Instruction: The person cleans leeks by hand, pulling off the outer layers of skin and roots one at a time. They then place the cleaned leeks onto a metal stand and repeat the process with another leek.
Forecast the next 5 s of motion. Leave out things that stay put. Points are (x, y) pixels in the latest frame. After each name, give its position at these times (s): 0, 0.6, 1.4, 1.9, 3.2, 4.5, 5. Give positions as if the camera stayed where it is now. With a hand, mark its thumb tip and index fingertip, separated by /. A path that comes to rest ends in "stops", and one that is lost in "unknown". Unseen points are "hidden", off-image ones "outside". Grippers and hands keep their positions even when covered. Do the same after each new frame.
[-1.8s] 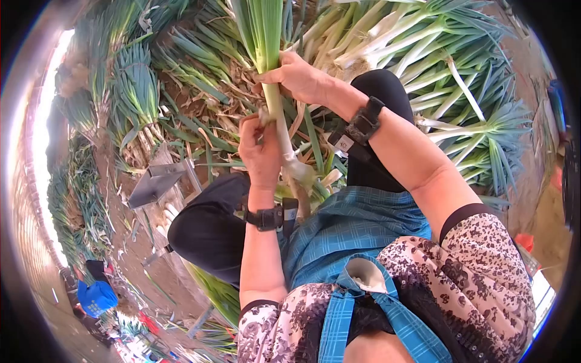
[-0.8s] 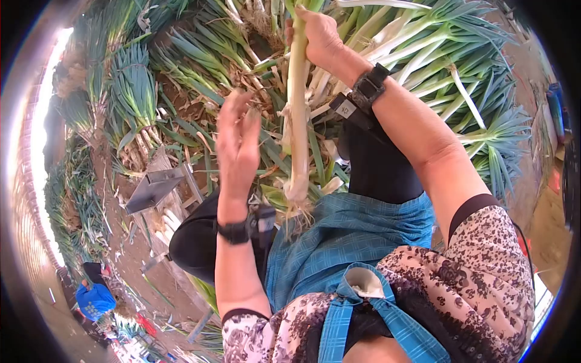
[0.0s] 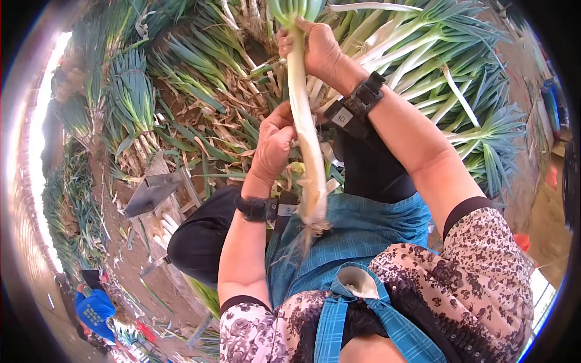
thick leek with green leaves: (297, 77) (311, 71) (317, 80) (287, 90) hidden hidden hidden
left hand: (297, 127)/(301, 99) (284, 207)/(293, 199) (303, 184)/(321, 184) (277, 257)/(284, 267) (324, 184)/(321, 192) (253, 125)/(262, 123) (255, 132)/(261, 129)
right hand: (298, 19)/(286, 24) (324, 14)/(317, 20) (322, 19)/(315, 23) (298, 24)/(296, 28) (249, 84)/(252, 87) (270, 160)/(287, 167) (325, 198)/(335, 199)

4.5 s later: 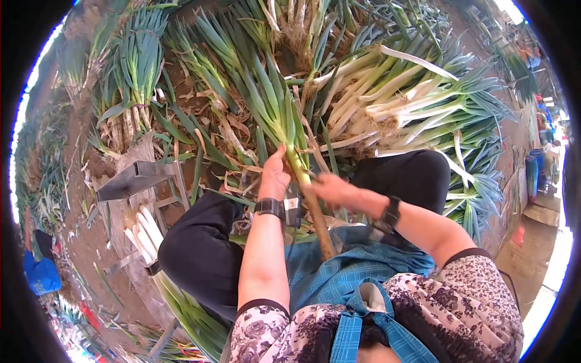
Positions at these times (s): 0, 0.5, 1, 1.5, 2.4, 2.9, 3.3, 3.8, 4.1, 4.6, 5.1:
long leek with fanned green leaves: (294, 159) (293, 160) (295, 156) (331, 136) (342, 126) (339, 121) (335, 128) (343, 124) (337, 122) (345, 129) (339, 136)
left hand: (282, 141)/(291, 141) (284, 149)/(289, 147) (287, 147)/(294, 147) (327, 154)/(333, 154) (336, 123)/(331, 120) (340, 122)/(331, 132) (339, 133)/(329, 135) (322, 140)/(326, 136) (330, 136)/(325, 132) (341, 147)/(332, 147) (302, 163)/(307, 165)
right hand: (304, 188)/(315, 198) (342, 235)/(350, 237) (307, 166)/(312, 172) (322, 97)/(319, 103) (340, 95)/(335, 84) (334, 99)/(335, 86) (327, 109)/(327, 94) (340, 95)/(333, 90) (332, 95)/(327, 92) (340, 105)/(332, 98) (358, 101)/(339, 93)

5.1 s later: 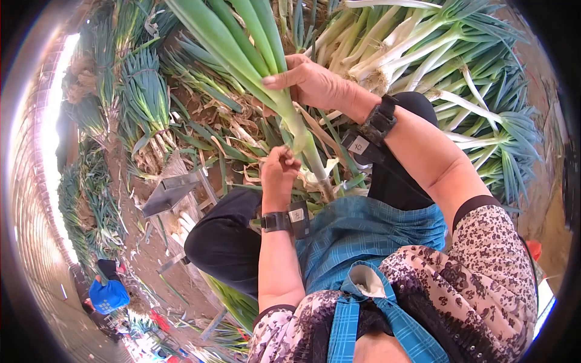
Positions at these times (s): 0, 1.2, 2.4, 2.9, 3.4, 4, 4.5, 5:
long leek with fanned green leaves: (290, 113) (277, 115) (275, 102) (278, 102) (292, 73) (313, 72) (331, 72) (334, 75)
left hand: (278, 146)/(284, 146) (285, 138)/(271, 136) (281, 159)/(275, 162) (278, 127)/(275, 128) (305, 173)/(298, 171) (314, 125)/(328, 136) (307, 195)/(306, 196) (317, 164)/(315, 161)
right hand: (263, 84)/(253, 83) (252, 92)/(253, 73) (250, 82)/(260, 54) (250, 87)/(266, 57) (273, 42)/(285, 27) (305, 14)/(280, 20) (332, 6)/(320, 11) (330, 7)/(330, 14)

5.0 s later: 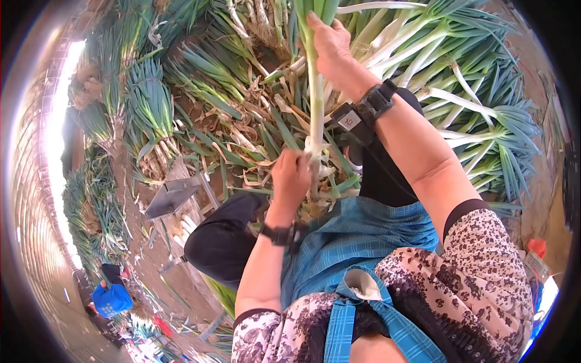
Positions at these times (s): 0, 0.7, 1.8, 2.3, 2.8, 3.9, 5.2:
long leek with fanned green leaves: (315, 77) (329, 67) (358, 55) (362, 58) (459, 48) hidden hidden
slender leek with green leaves: hidden hidden hidden hidden hidden (243, 100) (249, 142)
left hand: (305, 161)/(302, 158) (306, 158)/(301, 162) (255, 210)/(241, 196) (311, 170)/(329, 180) (263, 188)/(267, 190) (280, 160)/(283, 162) (240, 142)/(246, 139)
right hand: (308, 14)/(310, 21) (328, 6)/(324, 11) (371, 5)/(357, 10) (379, 7)/(361, 9) (500, 48)/(505, 49) (271, 125)/(275, 121) (288, 180)/(297, 174)

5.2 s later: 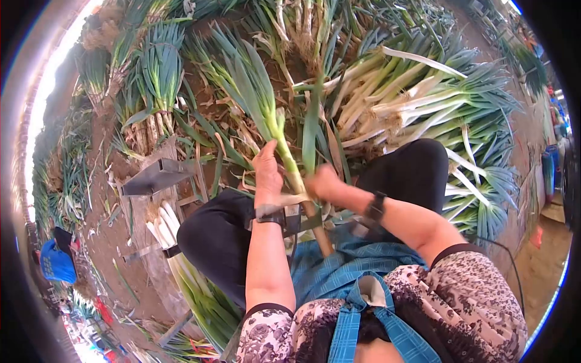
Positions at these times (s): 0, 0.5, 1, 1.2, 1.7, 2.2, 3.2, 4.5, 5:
slender leek with green leaves: (280, 143) (308, 123) (353, 89) (344, 94) (360, 99) (343, 109) (333, 118) (336, 116) (333, 100)
left hand: (275, 140)/(280, 140) (301, 119)/(313, 115) (347, 100)/(355, 93) (334, 117)/(340, 114) (377, 145)/(367, 130) (350, 143)/(352, 134) (334, 125)/(339, 124) (328, 143)/(316, 135) (341, 142)/(335, 142)
right hand: (306, 193)/(315, 189) (306, 113)/(308, 110) (355, 70)/(349, 71) (347, 69)/(341, 69) (348, 92)/(344, 89) (333, 93)/(335, 95) (328, 98)/(320, 106) (335, 102)/(325, 82) (326, 94)/(330, 81)

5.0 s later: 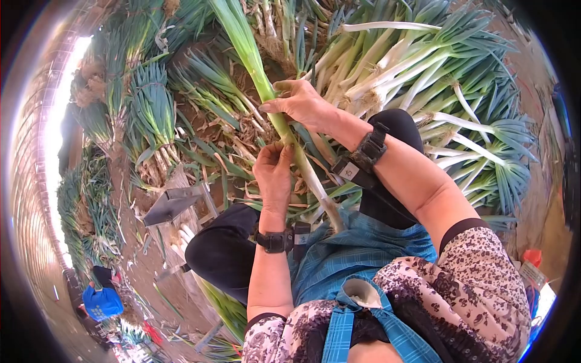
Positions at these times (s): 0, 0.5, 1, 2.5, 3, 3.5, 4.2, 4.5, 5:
slender leek with green leaves: (273, 107) (281, 97) (287, 94) (284, 116) (286, 117) (286, 117) (294, 109) (315, 93) (331, 102)
left hand: (290, 145)/(287, 146) (290, 140)/(287, 139) (290, 141)/(289, 139) (292, 148)/(280, 146) (281, 146)/(278, 144) (296, 148)/(291, 155) (279, 155)/(276, 152) (302, 185)/(296, 183) (320, 149)/(323, 148)
right hand: (262, 106)/(272, 88) (273, 99)/(274, 89) (294, 67)/(279, 81) (268, 101)/(275, 67) (270, 102)/(282, 70) (271, 103)/(281, 76) (280, 89)/(294, 65) (310, 52)/(316, 37) (339, 40)/(328, 45)

